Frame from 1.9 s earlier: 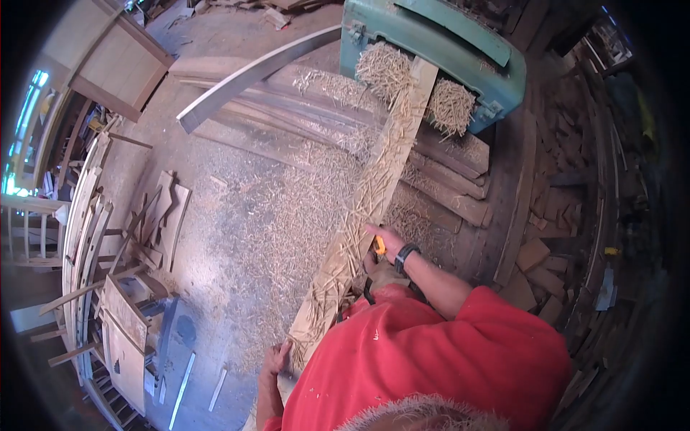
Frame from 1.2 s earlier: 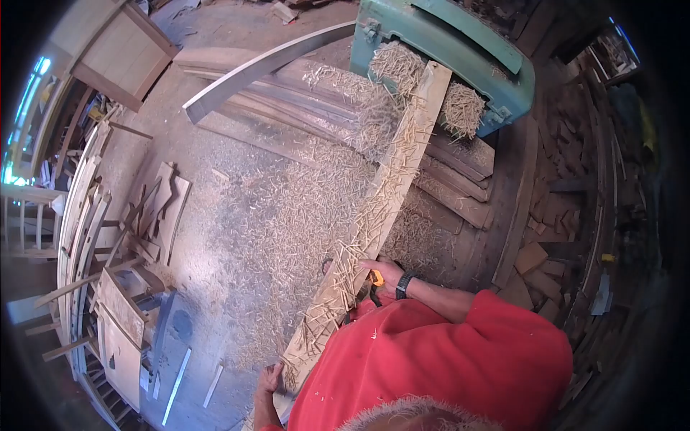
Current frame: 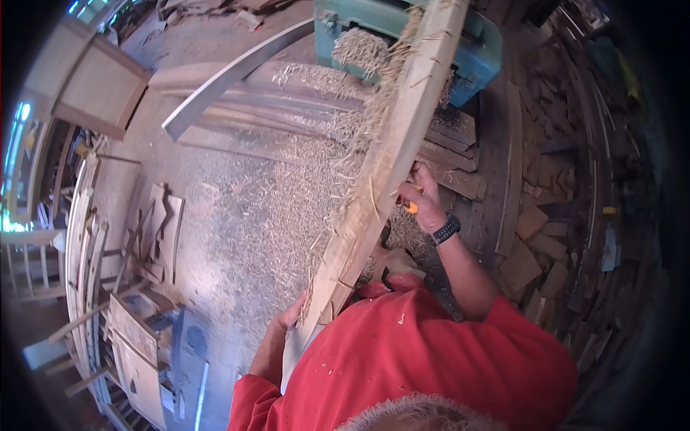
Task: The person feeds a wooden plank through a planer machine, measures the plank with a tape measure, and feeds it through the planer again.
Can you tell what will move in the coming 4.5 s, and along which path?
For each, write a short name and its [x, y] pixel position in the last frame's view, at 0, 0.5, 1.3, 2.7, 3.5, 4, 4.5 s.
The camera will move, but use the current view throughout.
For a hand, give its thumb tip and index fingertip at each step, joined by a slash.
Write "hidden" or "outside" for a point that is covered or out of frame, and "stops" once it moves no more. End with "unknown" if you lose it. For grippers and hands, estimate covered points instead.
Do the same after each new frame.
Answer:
long light wooden plank: [386, 172] [386, 110] [386, 96] [388, 54] [357, 29] [414, 8] outside
yellow-orange tape measure: [411, 205] [402, 223] [413, 164] [473, 76] [486, 44] [531, 174] hidden
left hand: [306, 291]/[323, 295] [333, 227]/[349, 237] [322, 176]/[326, 186] [497, 58]/[487, 40] [493, 65]/[440, 28] [521, 40]/[461, 3] [432, 4]/outside
right hand: [400, 183]/[400, 170] [392, 229]/[383, 220] [397, 148]/[382, 147] [469, 51]/[461, 55] [494, 17]/[473, 16] [530, 156]/[524, 161] [550, 222]/[549, 223]

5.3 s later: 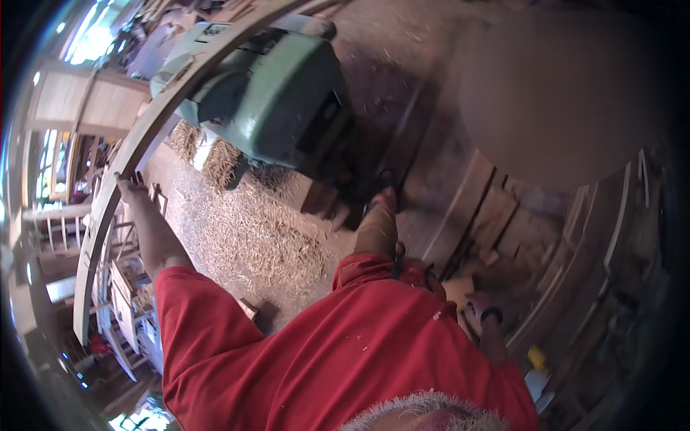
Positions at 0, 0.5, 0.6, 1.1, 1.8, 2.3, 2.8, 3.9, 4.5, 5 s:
long light wooden plank: [162, 113] [197, 82] [200, 82] [222, 43] [270, 32] [285, 35] [273, 37] [287, 28] [296, 10] [300, 8]
left hand: [116, 172]/[124, 171] [127, 158]/[132, 160] [127, 164]/[130, 166] [142, 120]/[145, 126] outside/[322, 1] outside/[331, 0] outside outside outside outside
right hand: [465, 293]/[467, 298] [478, 190]/[477, 196] [476, 185]/[476, 192] [476, 141]/[476, 145] outside outside outside outside outside outside

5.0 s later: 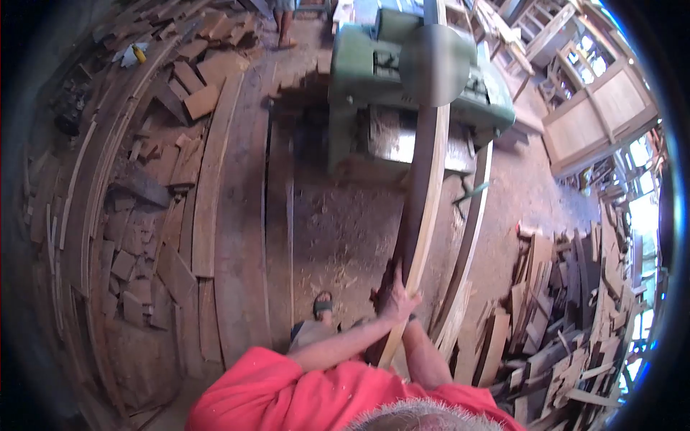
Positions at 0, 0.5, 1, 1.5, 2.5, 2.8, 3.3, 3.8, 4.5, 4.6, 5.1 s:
long light wooden plank: [427, 172] [411, 226] [414, 218] [416, 211] [411, 220] [411, 220] [412, 218] [412, 217] [411, 218] stops
yellow-orange tape measure: hidden [415, 289] [441, 255] [425, 250] [454, 248] [454, 247] [453, 247] [452, 247] [452, 254] [442, 268] [414, 317]
left hand: [418, 293]/[395, 260] [415, 292]/[398, 260] [424, 298]/[406, 260] [423, 297]/[402, 261] [418, 298]/[399, 263] [420, 298]/[402, 264] [420, 297]/[403, 263] [420, 298]/[402, 263] [420, 297]/[404, 263] [420, 299]/[405, 266] [428, 300]/[415, 281]
right hand: [389, 288]/[380, 286] [415, 283]/[416, 281] [436, 252]/[439, 244] [414, 252]/[426, 241] [448, 244]/[446, 246] [449, 242]/[447, 247] [449, 243]/[447, 246] [448, 242]/[446, 246] [463, 252]/[453, 250] [455, 264]/[442, 264] [412, 309]/[403, 314]

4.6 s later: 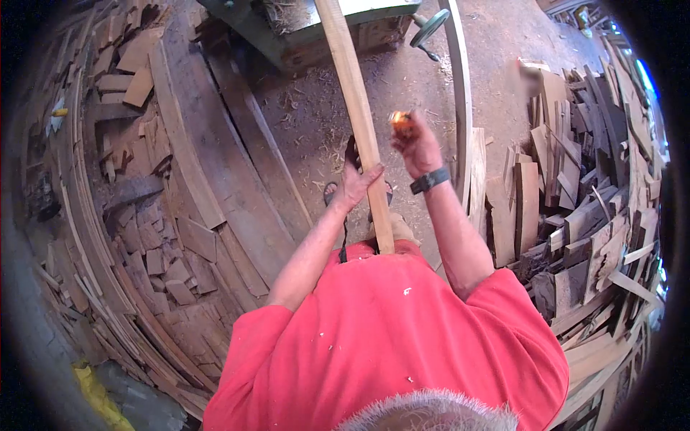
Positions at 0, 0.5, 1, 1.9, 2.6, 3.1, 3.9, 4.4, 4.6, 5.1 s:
long light wooden plank: [350, 81] [357, 82] [351, 89] [309, 83] [289, 40] [290, 44] [298, 46] [298, 30] [305, 104] [303, 95]
yellow-orange tape measure: [401, 123] [405, 188] [396, 191] [429, 108] [430, 82] [429, 69] [471, 28] [387, 110] [390, 167] [425, 214]
left hand: [385, 170]/[356, 135] [396, 168]/[379, 148] [381, 168]/[367, 153] [331, 179]/[316, 161] [328, 123]/[308, 134] [327, 125]/[307, 133] [326, 124]/[305, 129] [329, 145]/[307, 131] [311, 158]/[311, 139] [305, 161]/[317, 151]
right hand: [415, 113]/[401, 118] [398, 179]/[393, 187] [386, 180]/[384, 189] [431, 96]/[427, 100] [425, 62]/[429, 49] [415, 62]/[424, 61] [458, 17]/[461, 22] [378, 112]/[377, 106] [377, 167]/[381, 159] [421, 202]/[421, 199]

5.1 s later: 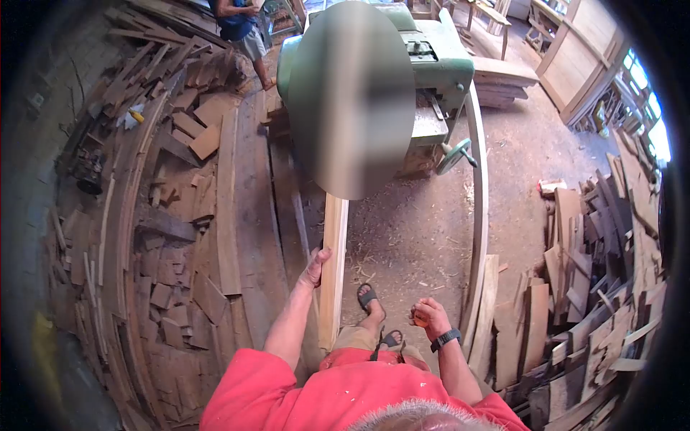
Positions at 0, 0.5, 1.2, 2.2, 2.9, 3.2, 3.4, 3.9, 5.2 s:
long light wooden plank: [339, 200] [343, 245] [354, 194] [381, 409] [372, 358] [372, 253] [389, 207] [412, 188] [414, 260]
yellow-orange tape measure: [419, 318] [409, 350] [371, 355] outside [442, 373] [452, 323] [451, 319] [451, 314] [440, 422]
left hand: [327, 252]/[340, 250] [337, 254]/[350, 254] [339, 295]/[371, 302] [398, 424]/[369, 301] [330, 340]/[413, 348] [370, 322]/[415, 311] [397, 310]/[424, 301] [415, 347]/[403, 329] [407, 296]/[415, 299]
right hand: [417, 307]/[418, 305] [401, 347]/[402, 339] [359, 360]/[354, 347] outside outside/[401, 409] [447, 300]/[441, 280] [393, 258]/[426, 264] [433, 306]/[435, 305] [431, 420]/[439, 409]

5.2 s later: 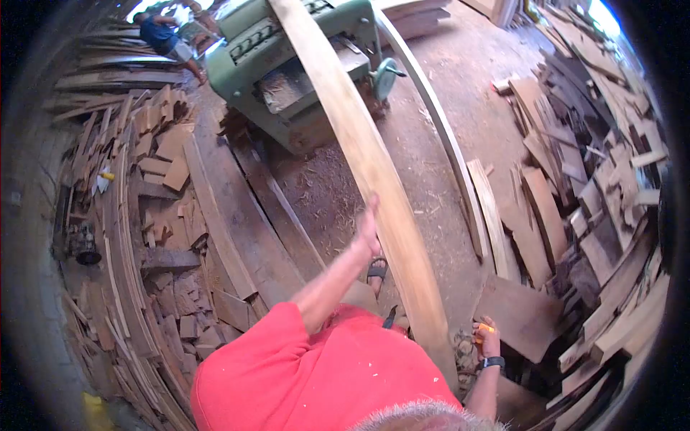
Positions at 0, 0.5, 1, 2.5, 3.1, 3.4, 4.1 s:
long light wooden plank: [369, 162] [364, 168] [391, 265] [397, 248] [395, 237] [390, 229] [389, 217]
yellow-orange tape measure: [484, 329] [443, 305] [439, 329] hidden [489, 398] [483, 387] [486, 372]
left hand: [375, 194]/[391, 201] [394, 278]/[398, 288] [343, 135]/[354, 137] [432, 331]/[436, 329] [419, 286]/[415, 287] [412, 273]/[409, 277] [407, 250]/[405, 254]
right hand: [473, 329]/[477, 315] [433, 302]/[430, 301] [434, 328]/[438, 326] [481, 426]/[493, 422] [485, 391]/[487, 394] [480, 379]/[481, 382] [480, 366]/[482, 370]

